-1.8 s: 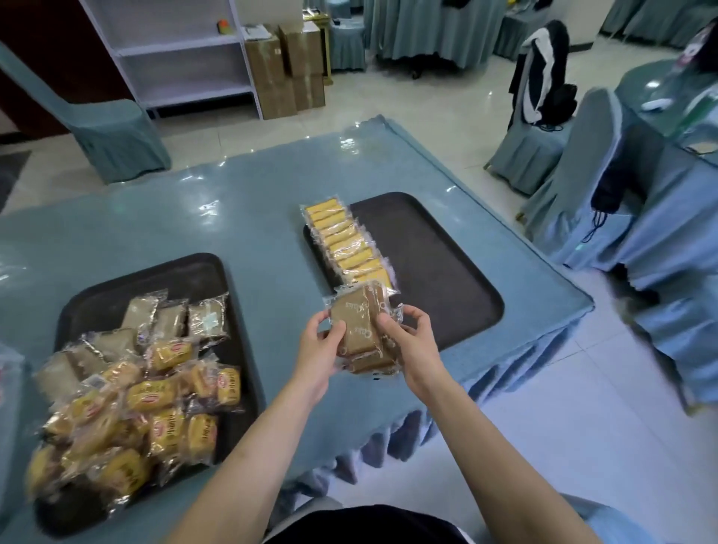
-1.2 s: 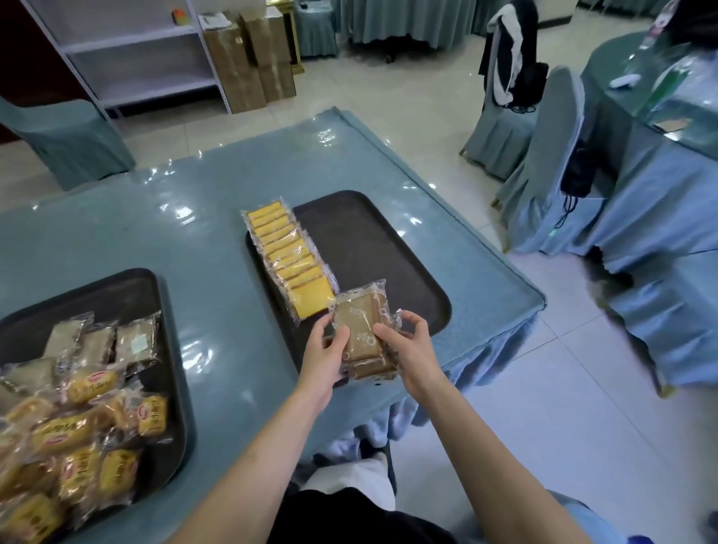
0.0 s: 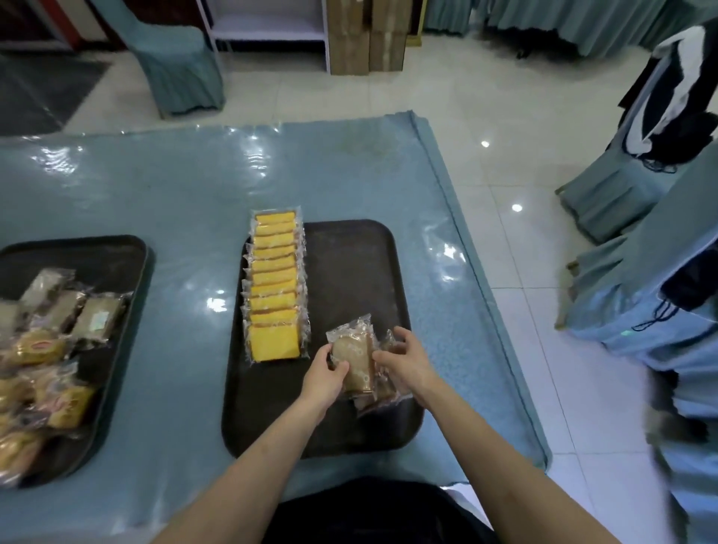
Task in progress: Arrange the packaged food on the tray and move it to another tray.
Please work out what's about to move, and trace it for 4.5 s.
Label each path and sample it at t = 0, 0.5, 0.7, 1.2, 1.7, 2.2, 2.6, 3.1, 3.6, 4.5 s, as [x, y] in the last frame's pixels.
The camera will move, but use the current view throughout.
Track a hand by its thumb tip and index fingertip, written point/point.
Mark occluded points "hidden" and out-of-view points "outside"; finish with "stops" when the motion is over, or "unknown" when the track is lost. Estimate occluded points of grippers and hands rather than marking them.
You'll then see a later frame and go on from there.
brown wrapped cake packet: [353, 357] [356, 354] [358, 353] [365, 330] [358, 288] [352, 255] [346, 236] [344, 227] [342, 227] [342, 220]
left hand: [345, 360]/[336, 343] [348, 361]/[336, 337] [354, 358]/[342, 332] [357, 320]/[345, 303] [333, 283]/[327, 277] [324, 244]/[324, 243] [322, 219]/[322, 220] [319, 216]/[315, 209] [319, 225]/[318, 216] [324, 248]/[324, 242]
right hand: [374, 354]/[394, 328] [384, 332]/[383, 318] [383, 328]/[381, 316] [379, 300]/[375, 294] [382, 269]/[376, 268] [375, 238]/[373, 237] [369, 221]/[368, 221] [361, 224]/[366, 210] [360, 224]/[364, 216] [364, 246]/[362, 239]

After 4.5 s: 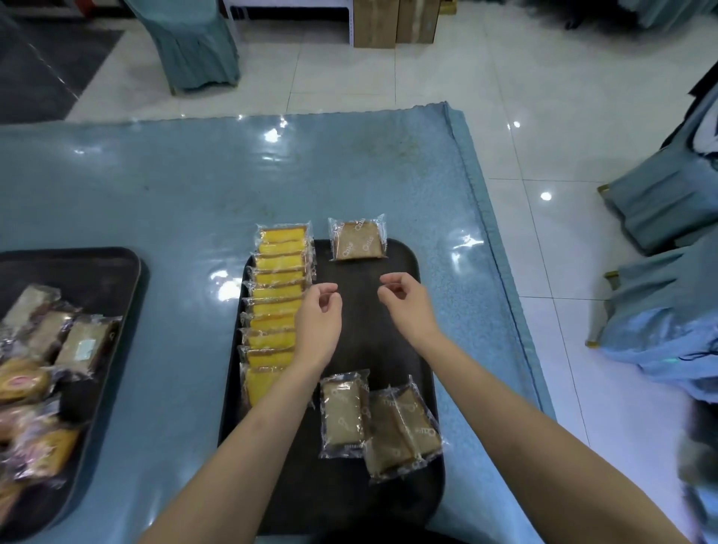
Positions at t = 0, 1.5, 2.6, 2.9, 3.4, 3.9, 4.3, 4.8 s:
brown wrapped cake packet: [343, 414] [351, 406] [361, 331] [361, 305] [361, 270] [360, 255] stops
left hand: [334, 293]/[335, 284] [334, 453]/[339, 434] [324, 346]/[318, 327] [328, 317]/[323, 300] [336, 278]/[331, 263] [338, 266]/[333, 250] [340, 268]/[333, 249] [343, 270]/[330, 249]
right hand: [383, 289]/[382, 279] [363, 384]/[366, 382] [389, 336]/[390, 336] [388, 308]/[390, 300] [386, 272]/[387, 265] [381, 262]/[383, 251] [380, 258]/[383, 247] [381, 259]/[390, 250]

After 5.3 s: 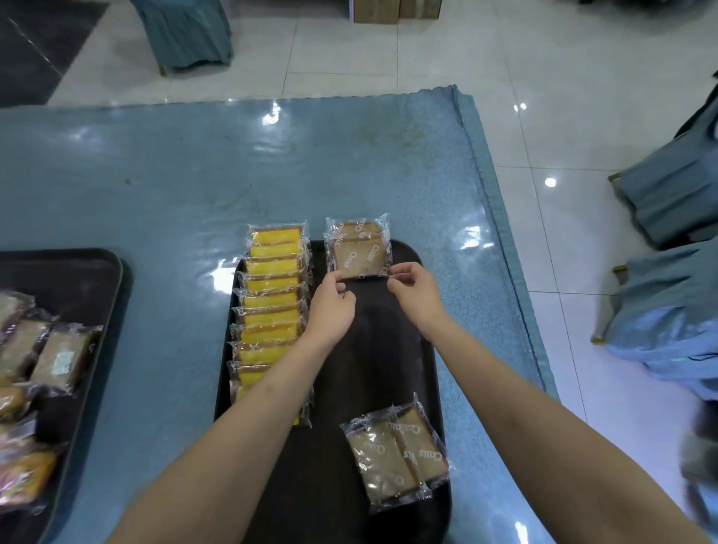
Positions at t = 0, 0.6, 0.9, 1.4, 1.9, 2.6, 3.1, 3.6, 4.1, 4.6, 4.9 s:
brown wrapped cake packet: [380, 459] [380, 459] [380, 459] [381, 457] [384, 447] [387, 431] [377, 379] [378, 327] [373, 283] [364, 271] [362, 268]
left hand: [346, 291]/[340, 270] [345, 394]/[345, 380] [349, 450]/[348, 439] [354, 476]/[351, 456] [360, 471]/[353, 445] [352, 419]/[350, 408] [338, 381]/[335, 375] [339, 326]/[338, 323] [332, 286]/[331, 276] [336, 292]/[338, 273] [337, 288]/[332, 269]
right hand: [392, 282]/[392, 272] [412, 359]/[408, 351] [414, 412]/[410, 406] [408, 453]/[410, 443] [408, 443]/[406, 442] [404, 415]/[402, 405] [412, 383]/[413, 373] [410, 337]/[408, 331] [403, 286]/[402, 279] [390, 278]/[389, 266] [389, 275]/[389, 263]

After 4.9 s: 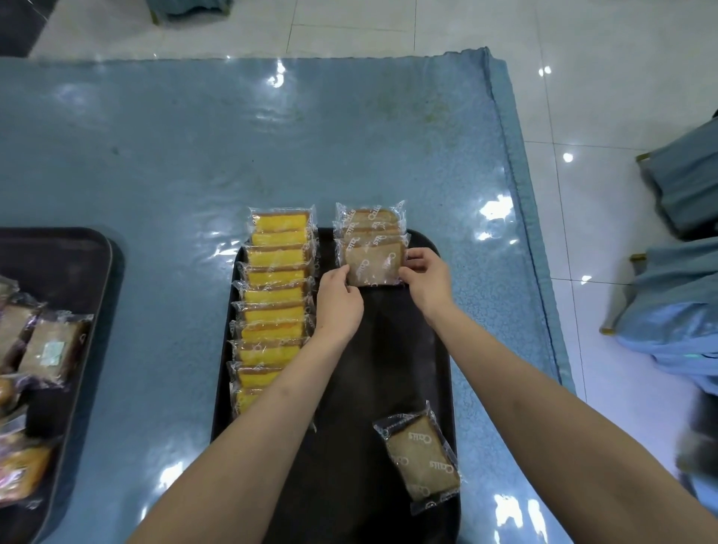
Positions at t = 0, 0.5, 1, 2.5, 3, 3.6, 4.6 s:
brown wrapped cake packet: [421, 457] [421, 457] [421, 457] [418, 445] [422, 444] [411, 425] [389, 332]
left hand: [346, 284]/[341, 262] [350, 290]/[341, 263] [350, 299]/[346, 270] [388, 441]/[386, 415] [389, 446]/[382, 411] [373, 421]/[378, 405] [340, 333]/[344, 324]
right hand: [403, 271]/[404, 258] [403, 273]/[404, 262] [415, 283]/[416, 268] [449, 477]/[458, 463] [455, 470]/[459, 469] [447, 435]/[454, 425] [418, 340]/[423, 328]

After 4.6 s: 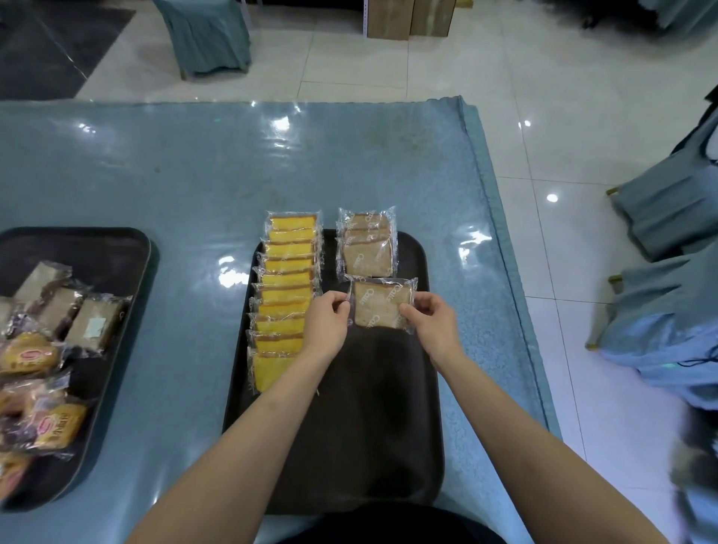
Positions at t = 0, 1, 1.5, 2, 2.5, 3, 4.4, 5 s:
brown wrapped cake packet: [381, 304] [369, 270] stops
left hand: [341, 300]/[345, 296] [347, 284]/[339, 263] [355, 286]/[342, 264] [358, 286]/[350, 263] [340, 298]/[337, 283] [243, 365]/[248, 347] outside outside
right hand: [404, 305]/[409, 297] [395, 274]/[394, 265] [393, 274]/[393, 269] [401, 278]/[402, 268] [412, 288]/[408, 280] [343, 334]/[335, 328] outside outside/[1, 336]

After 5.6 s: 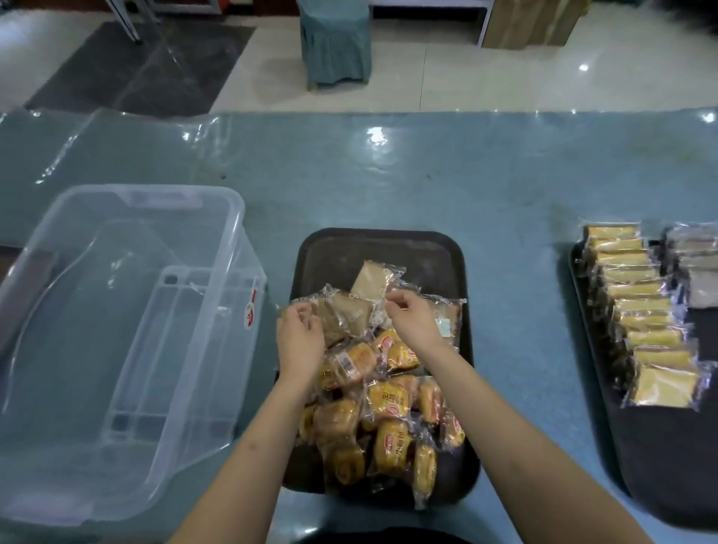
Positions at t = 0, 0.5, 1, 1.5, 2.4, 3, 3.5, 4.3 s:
bunch of brown wrapped cake packets: [332, 315] [329, 318] [329, 316] [337, 312] [380, 308] [533, 421] outside outside
brown wrapped cake packet: [375, 282] [375, 282] [357, 281] [358, 274] [429, 269] [601, 389] outside outside
left hand: [311, 314]/[309, 306] [306, 325]/[296, 308] [315, 319]/[303, 305] [324, 312]/[312, 296] [371, 310]/[351, 280] [566, 446]/[526, 395] outside outside
right hand: [389, 301]/[386, 295] [377, 290]/[393, 282] [344, 298]/[368, 283] [351, 300]/[364, 273] [410, 306]/[432, 284] [598, 449]/[623, 422] outside outside

